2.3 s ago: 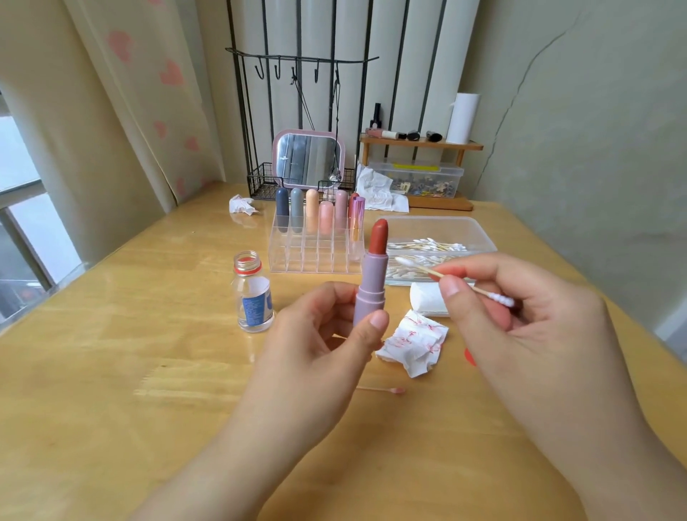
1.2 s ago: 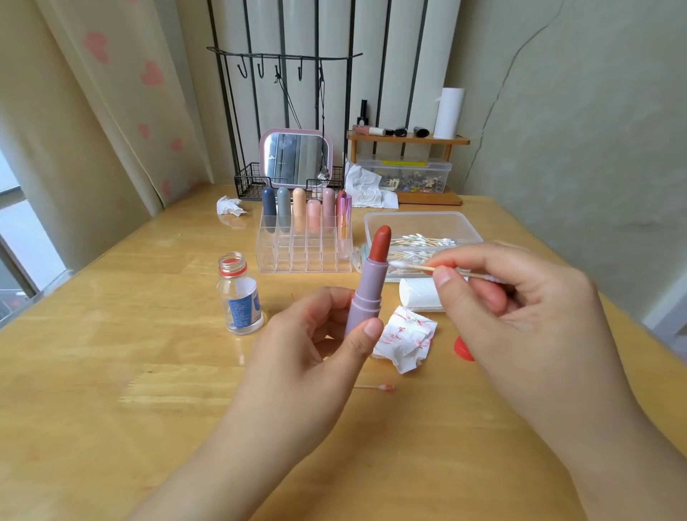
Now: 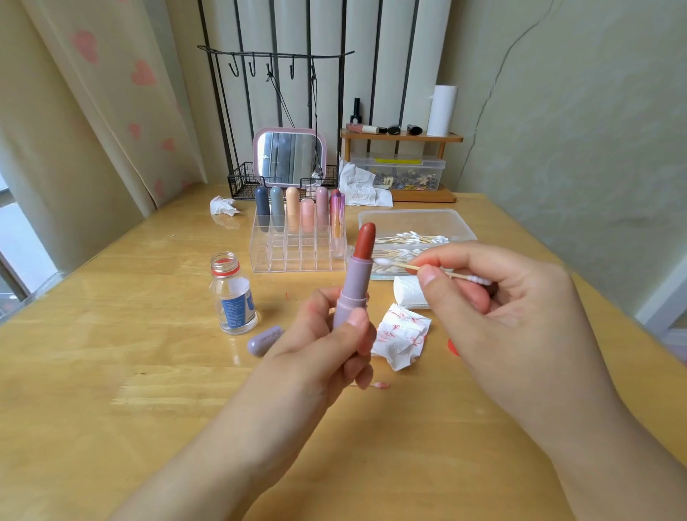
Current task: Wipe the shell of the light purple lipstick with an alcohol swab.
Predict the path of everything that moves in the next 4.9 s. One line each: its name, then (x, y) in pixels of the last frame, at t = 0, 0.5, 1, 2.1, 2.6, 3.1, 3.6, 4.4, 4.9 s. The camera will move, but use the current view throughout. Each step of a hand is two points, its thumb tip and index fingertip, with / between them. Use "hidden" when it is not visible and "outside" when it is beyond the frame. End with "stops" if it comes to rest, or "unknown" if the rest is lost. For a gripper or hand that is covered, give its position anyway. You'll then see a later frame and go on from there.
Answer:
light purple lipstick: (354, 288) (359, 283) (369, 293) (358, 284) (363, 286) (367, 290) (333, 266) (354, 283) (362, 286)
wooden cotton swab: (434, 271) (438, 267) (440, 266) (436, 267) (440, 265) (440, 266) (432, 268) (415, 280) (427, 272)
left hand: (375, 316)/(381, 304) (351, 304)/(376, 311) (354, 302)/(398, 321) (358, 297)/(395, 309) (364, 305)/(396, 315) (365, 306)/(400, 322) (341, 284)/(372, 287) (352, 298)/(385, 306) (356, 305)/(389, 313)
right hand: (422, 272)/(406, 277) (428, 263)/(409, 254) (428, 263)/(409, 252) (427, 266)/(408, 257) (430, 264)/(409, 260) (428, 264)/(407, 261) (425, 261)/(409, 278) (412, 279)/(398, 287) (412, 273)/(405, 290)

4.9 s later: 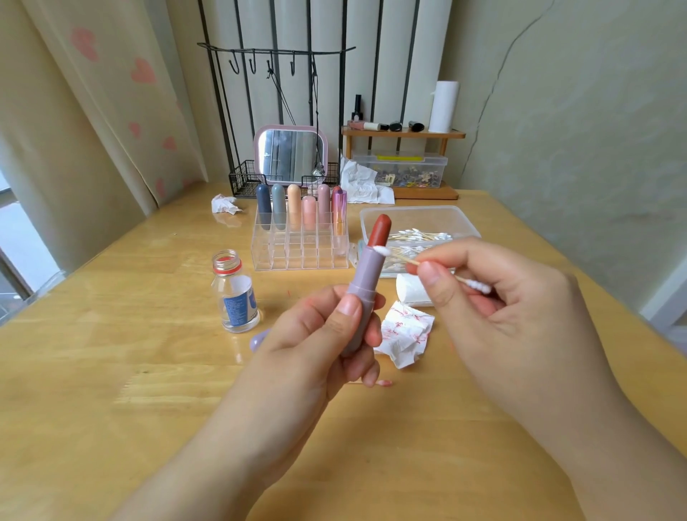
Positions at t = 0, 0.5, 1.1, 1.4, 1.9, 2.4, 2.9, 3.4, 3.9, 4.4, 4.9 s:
light purple lipstick: (365, 283) (364, 282) (346, 279) (344, 276) (356, 278) (362, 281) (362, 283) (365, 280) (359, 279) (351, 280) (353, 282)
wooden cotton swab: (432, 269) (407, 294) (405, 287) (404, 284) (402, 290) (417, 275) (409, 296) (415, 288) (410, 295) (417, 286) (405, 300)
left hand: (359, 302)/(393, 310) (361, 303)/(389, 313) (357, 304)/(360, 293) (335, 294)/(368, 296) (347, 297)/(384, 306) (351, 300)/(395, 314) (357, 310)/(378, 315) (372, 310)/(367, 309) (374, 298)/(355, 301) (357, 312)/(340, 299) (340, 313)/(333, 293)
right hand: (417, 270)/(409, 286) (395, 292)/(394, 309) (395, 285)/(388, 299) (407, 285)/(383, 289) (396, 291)/(395, 302) (408, 280)/(407, 293) (400, 296)/(401, 310) (406, 291)/(406, 306) (401, 296)/(405, 313) (406, 286)/(408, 306) (395, 301)/(402, 323)

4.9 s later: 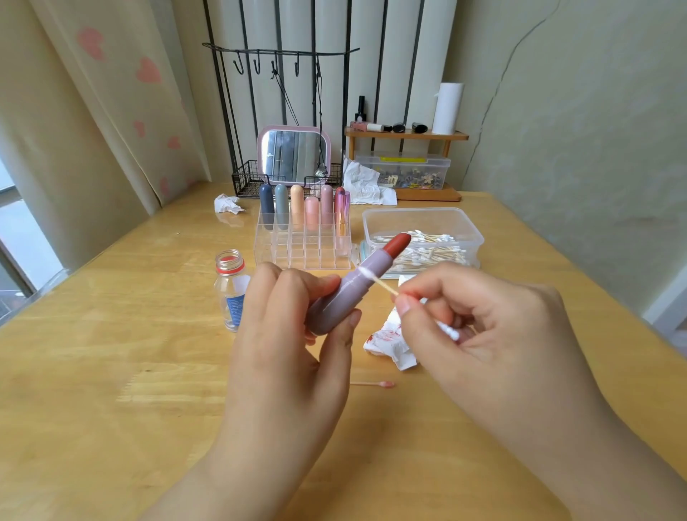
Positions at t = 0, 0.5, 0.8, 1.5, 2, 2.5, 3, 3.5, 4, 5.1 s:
light purple lipstick: (356, 284) (359, 272) (359, 274) (362, 277) (365, 279) (364, 279) (360, 276) (364, 275) (368, 279) (372, 281)
wooden cotton swab: (409, 302) (417, 282) (402, 293) (421, 273) (409, 287) (418, 279) (420, 280) (432, 276) (422, 274) (434, 278)
left hand: (344, 314)/(337, 294) (360, 294)/(355, 294) (365, 295)/(387, 306) (355, 296)/(389, 310) (366, 307)/(375, 311) (354, 300)/(394, 318) (356, 300)/(389, 311) (361, 302)/(395, 319) (362, 303)/(398, 322) (364, 305)/(400, 326)
right hand: (399, 303)/(405, 324) (408, 284)/(403, 295) (399, 300)/(392, 308) (418, 276)/(413, 283) (404, 291)/(402, 297) (416, 282)/(411, 291) (415, 279)/(413, 287) (427, 279)/(427, 292) (422, 273)/(413, 282) (430, 275)/(424, 288)

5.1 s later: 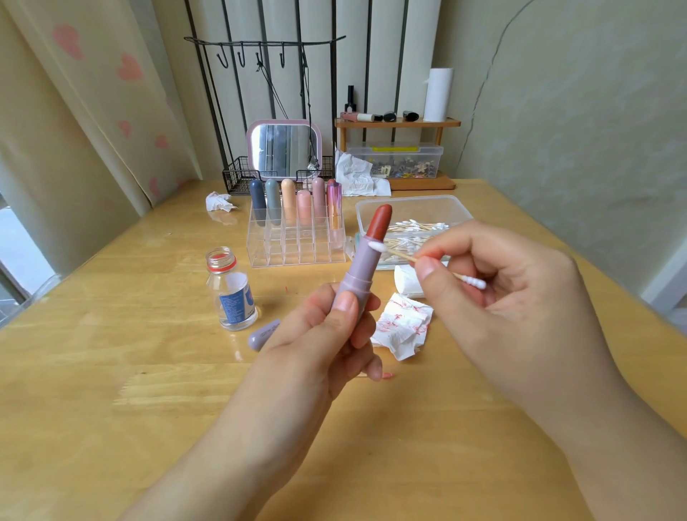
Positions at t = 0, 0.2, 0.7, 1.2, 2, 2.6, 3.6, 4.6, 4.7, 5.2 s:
wooden cotton swab: (426, 264) (422, 262) (410, 282) (422, 261) (413, 277) (422, 260) (412, 286) (413, 294) (418, 296) (403, 293)
left hand: (356, 296)/(393, 315) (356, 297)/(393, 317) (366, 297)/(379, 297) (357, 298)/(390, 308) (354, 294)/(403, 315) (358, 301)/(396, 311) (362, 289)/(393, 305) (373, 309)/(369, 310) (363, 306)/(362, 308) (372, 305)/(375, 311)
right hand: (422, 262)/(416, 276) (415, 261)/(412, 274) (406, 280)/(403, 295) (420, 262)/(414, 273) (406, 277)/(408, 295) (420, 261)/(415, 272) (406, 290)/(406, 308) (404, 296)/(413, 317) (406, 299)/(420, 319) (393, 298)/(403, 319)

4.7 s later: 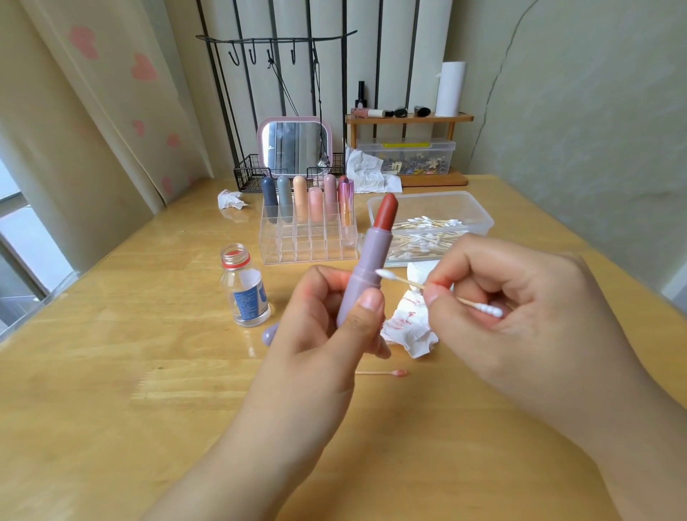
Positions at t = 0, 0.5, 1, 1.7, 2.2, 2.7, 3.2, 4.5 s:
light purple lipstick: (368, 266) (378, 269) (376, 272) (381, 268) (385, 267) (374, 259) (382, 260) (371, 261)
wooden cotton swab: (438, 292) (422, 290) (435, 278) (424, 279) (434, 277) (441, 275) (427, 278) (432, 284)
left hand: (382, 302)/(380, 304) (391, 301)/(393, 308) (376, 279)/(420, 291) (367, 287)/(419, 299) (379, 299)/(414, 302) (392, 301)/(404, 288) (385, 291)/(423, 300) (365, 289)/(375, 296)
right hand: (425, 296)/(439, 316) (411, 295)/(422, 316) (425, 285)/(425, 297) (404, 278)/(413, 289) (428, 278)/(425, 287) (433, 273)/(431, 280) (421, 281)/(421, 293) (425, 284)/(415, 290)

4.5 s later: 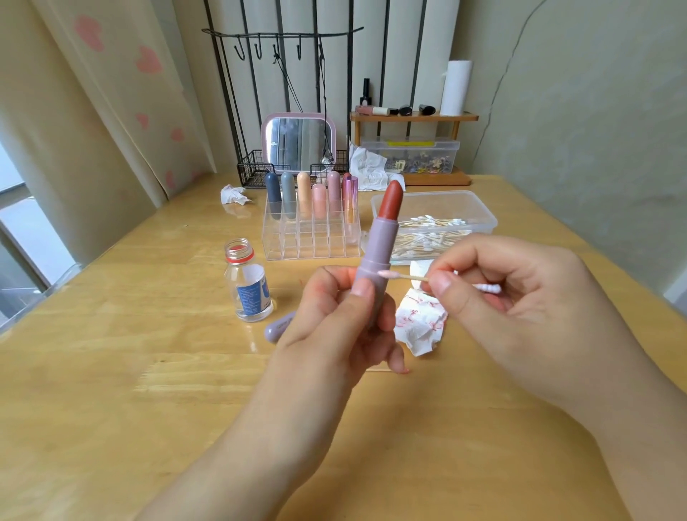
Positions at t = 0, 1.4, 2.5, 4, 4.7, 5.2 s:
wooden cotton swab: (439, 281) (428, 283) (427, 281) (444, 274) (439, 285) (441, 266)
left hand: (371, 286)/(381, 292) (399, 307)/(371, 285) (394, 296)/(392, 294) (376, 276)/(425, 291) (364, 274)/(420, 297) (370, 268)/(422, 291)
right hand: (433, 281)/(422, 287) (414, 286)/(422, 309) (423, 282)/(422, 301) (434, 273)/(436, 294) (429, 281)/(435, 305) (442, 265)/(433, 287)

